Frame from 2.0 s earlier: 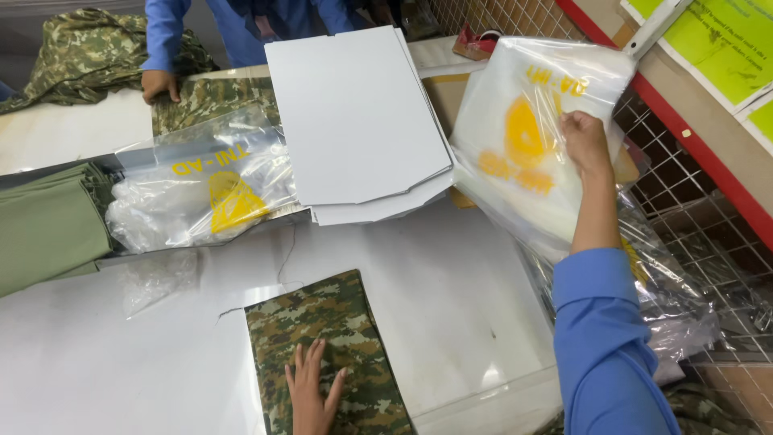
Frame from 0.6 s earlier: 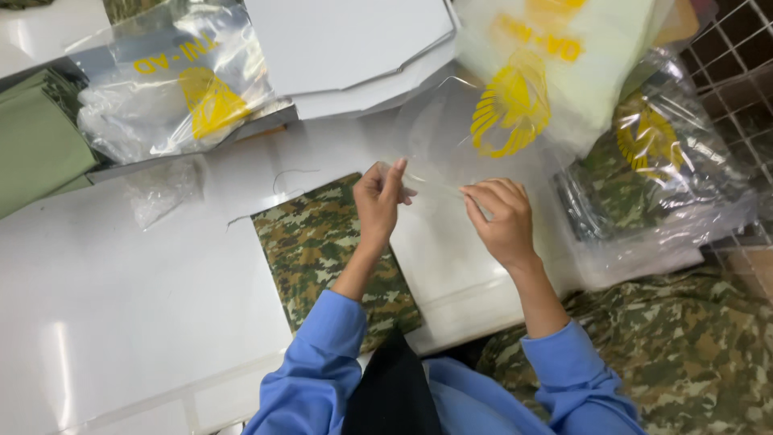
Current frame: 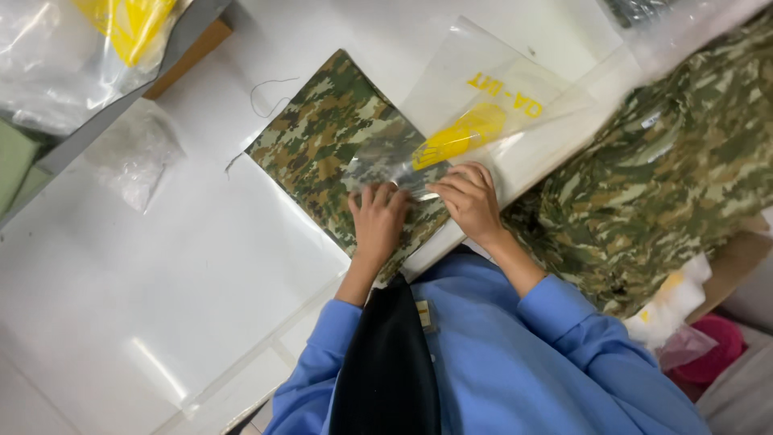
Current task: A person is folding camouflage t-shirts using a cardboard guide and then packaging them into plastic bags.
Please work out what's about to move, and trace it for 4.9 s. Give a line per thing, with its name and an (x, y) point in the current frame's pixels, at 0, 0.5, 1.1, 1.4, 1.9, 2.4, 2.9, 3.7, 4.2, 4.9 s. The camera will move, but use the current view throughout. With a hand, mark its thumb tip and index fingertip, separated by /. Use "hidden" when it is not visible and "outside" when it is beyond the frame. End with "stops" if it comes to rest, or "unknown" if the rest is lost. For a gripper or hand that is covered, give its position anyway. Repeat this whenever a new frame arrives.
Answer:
folded camouflage t-shirt: (353, 163) (359, 165) (398, 166) (400, 174) (402, 160) stops
clear plastic bag with yellow logo: (471, 127) (433, 32) (463, 167) (440, 160) (420, 143) (415, 114) (365, 109) (384, 136) (401, 102) (372, 94)
left hand: (406, 213)/(405, 201) (323, 51)/(326, 54) (447, 261)/(432, 223) (425, 242)/(411, 216) (375, 145)/(385, 158) (381, 101)/(394, 96) (445, 220)/(428, 174) (422, 180)/(418, 196) (433, 161)/(429, 168) (363, 212)/(349, 190)
right hand: (441, 192)/(428, 192) (438, 193)/(445, 186) (358, 110)/(357, 104) (273, 94)/(278, 97) (527, 304)/(525, 307) (480, 164)/(486, 171) (477, 150)/(482, 148) (441, 189)/(451, 192) (461, 195)/(423, 187) (447, 188)/(444, 166)

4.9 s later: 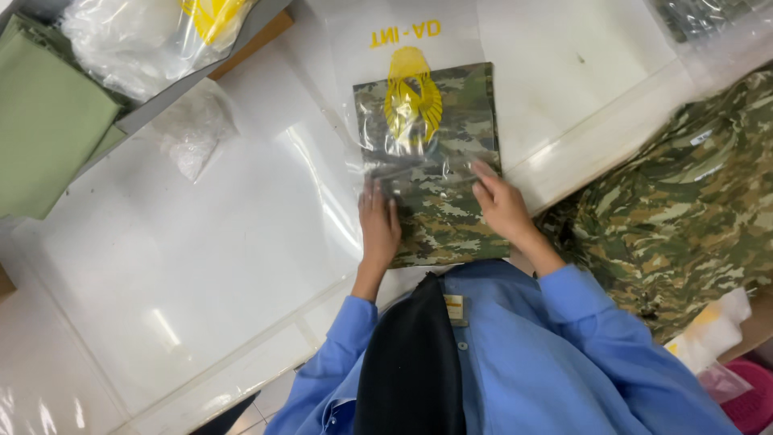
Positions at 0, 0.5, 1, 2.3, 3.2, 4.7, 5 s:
folded camouflage t-shirt: (430, 166) (430, 166) (441, 158) (433, 152) (425, 177) (496, 129) (517, 145)
clear plastic bag with yellow logo: (413, 97) (367, 4) (367, 8) outside (419, 174) (494, 138) (518, 151)
left hand: (392, 207)/(381, 185) (373, 116)/(351, 94) (408, 146)/(381, 123) (382, 110)/(381, 102) (394, 310)/(386, 312) (444, 215)/(435, 202) (466, 234)/(461, 228)
right hand: (475, 192)/(474, 171) (426, 85)/(429, 48) (447, 90)/(432, 58) (494, 96)/(491, 94) (529, 274)/(522, 271) (515, 253)/(510, 265) (528, 231)/(535, 227)

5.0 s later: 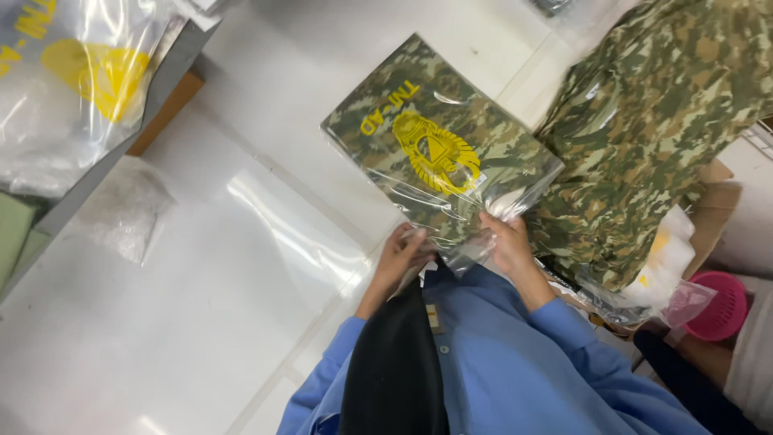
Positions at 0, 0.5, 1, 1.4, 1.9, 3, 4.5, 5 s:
folded camouflage t-shirt: (441, 145) outside outside outside outside stops
clear plastic bag with yellow logo: (441, 151) outside outside outside stops
camouflage t-shirt: (646, 127) (646, 127) (646, 127) (618, 162) (596, 164) (611, 215) (495, 173) (532, 85)
left hand: (423, 237)/(418, 234) (427, 208)/(420, 202) (440, 179)/(434, 175) (554, 187)/(534, 172) (574, 222)/(569, 218) (593, 291)/(611, 284) (361, 127)/(410, 91) unknown
right hand: (477, 219)/(482, 213) (640, 3)/outside outside (631, 63)/(634, 49) (715, 49)/(714, 36) outside outside unknown

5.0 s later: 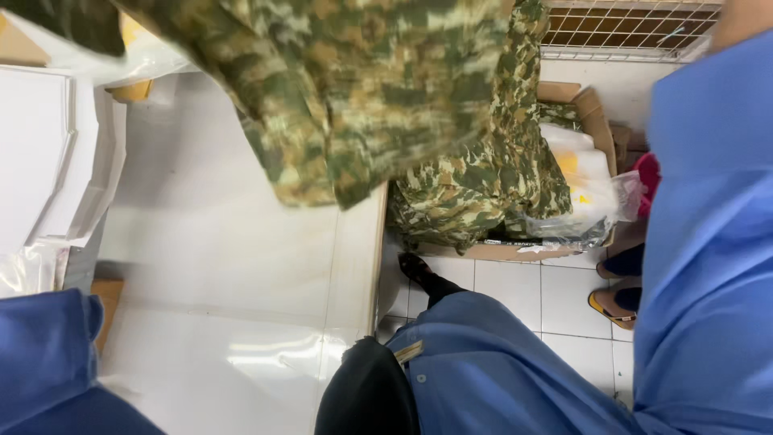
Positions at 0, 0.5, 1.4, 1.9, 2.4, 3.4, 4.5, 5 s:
camouflage t-shirt: (327, 144) (282, 74) (289, 260) (270, 251) (260, 240) (281, 248) stops
white cardboard sheet: (27, 151) (27, 151) (27, 151) (27, 151) (27, 151) outside (112, 290) (261, 329)

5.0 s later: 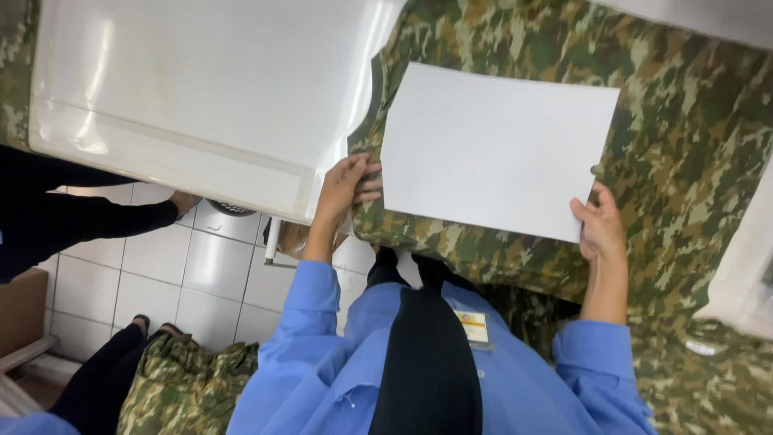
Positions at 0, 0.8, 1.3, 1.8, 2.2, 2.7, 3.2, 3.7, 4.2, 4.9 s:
camouflage t-shirt: (604, 157) (604, 157) (604, 157) (604, 157) (643, 211) (637, 176) (649, 157) (624, 151) (598, 151) (572, 131)
white cardboard sheet: (495, 151) (467, 126) (460, 125) (464, 128) (465, 123) (483, 101) stops
left hand: (364, 168)/(370, 165) (354, 164)/(355, 171) (357, 170)/(349, 170) (368, 176)/(375, 169) (375, 177)/(383, 172) (378, 154)/(369, 159) (372, 133)/(364, 139) (378, 144)/(373, 152) (484, 99)/(471, 81) outside
right hand: (573, 204)/(586, 184) (537, 194)/(552, 188) (529, 192)/(551, 185) (471, 297)/(480, 290) (459, 302)/(466, 319) (638, 321)/(668, 312) (649, 323)/(662, 315) (729, 232)/(746, 245) (737, 202)/(740, 205) outside

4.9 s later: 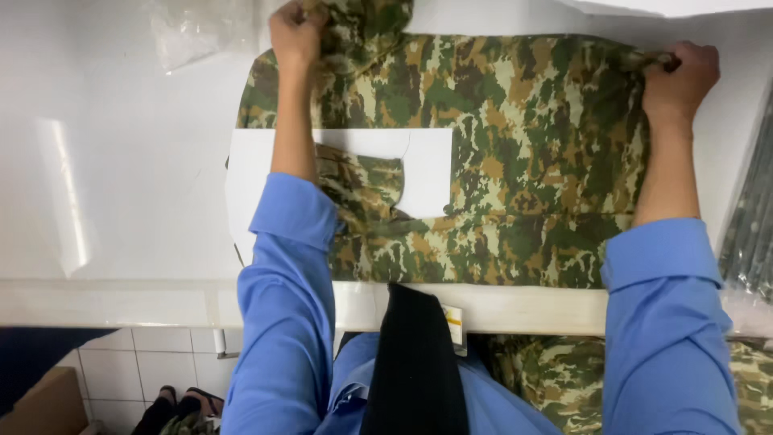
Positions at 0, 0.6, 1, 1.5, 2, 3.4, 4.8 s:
camouflage t-shirt: (465, 157) (435, 214) (442, 211) (428, 205) (371, 193) (385, 205) (454, 200)
small clear plastic clip: hidden hidden hidden hidden hidden (257, 188) (260, 206)
left hand: (324, 5)/(300, 32) (249, 222)/(252, 224) (295, 207)/(282, 210) (279, 193)/(284, 194) (279, 199)/(289, 200) (275, 199)/(250, 200) (412, 217)/(414, 199)
right hand: (659, 73)/(658, 50) (460, 182)/(443, 174) (306, 219)/(302, 211) (308, 232)/(294, 211) outside (265, 177)/(269, 185) (623, 204)/(644, 214)

